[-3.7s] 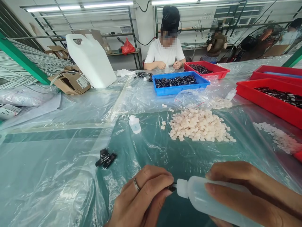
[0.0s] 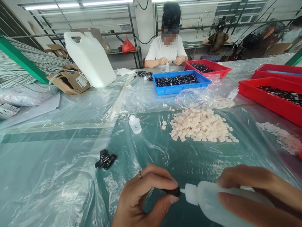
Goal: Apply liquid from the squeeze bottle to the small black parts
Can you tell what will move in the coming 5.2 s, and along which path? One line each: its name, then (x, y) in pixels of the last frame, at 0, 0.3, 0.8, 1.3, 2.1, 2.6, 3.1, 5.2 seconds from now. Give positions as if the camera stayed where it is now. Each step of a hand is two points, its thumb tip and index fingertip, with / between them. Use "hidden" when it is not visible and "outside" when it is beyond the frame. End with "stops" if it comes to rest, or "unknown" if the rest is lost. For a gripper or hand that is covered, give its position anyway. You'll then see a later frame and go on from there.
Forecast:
translucent squeeze bottle: hidden (226, 167) (183, 179) stops
small black plastic part: (174, 191) (173, 190) (153, 165) (155, 172) (151, 193) (143, 202) (122, 193) (170, 217)
small off-white piece: hidden hidden hidden hidden (161, 186) (150, 190) (137, 194) hidden
left hand: (176, 189)/(181, 190) (178, 189)/(178, 185) (161, 164)/(156, 164) (160, 170)/(161, 172) (160, 194)/(164, 194) (147, 201)/(155, 200) (131, 189)/(150, 184) outside/(184, 224)

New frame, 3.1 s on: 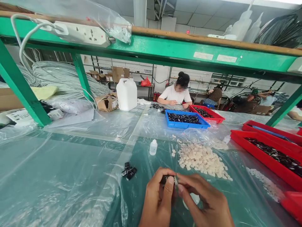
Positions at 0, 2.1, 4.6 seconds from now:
small black plastic part: (166, 180) (188, 208) (196, 221)
small off-white piece: (176, 180) hidden (202, 219)
left hand: (173, 177)/(178, 181) (198, 218)/(196, 215) unknown
right hand: (180, 190)/(174, 179) (226, 188)/(225, 190) (200, 224)/(201, 222)

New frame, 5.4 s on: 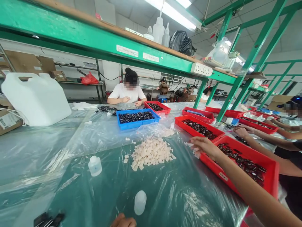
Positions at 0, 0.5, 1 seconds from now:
right hand: (188, 139)/(187, 140) (151, 197)/(141, 188) (138, 212)/(130, 193)

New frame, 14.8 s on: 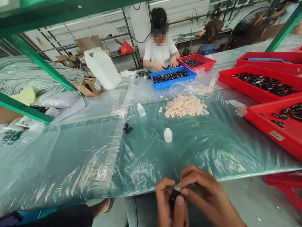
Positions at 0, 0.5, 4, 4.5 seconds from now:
right hand: (181, 187)/(179, 191) (178, 189)/(177, 194) (229, 104)/(232, 104) (237, 107)/(234, 105)

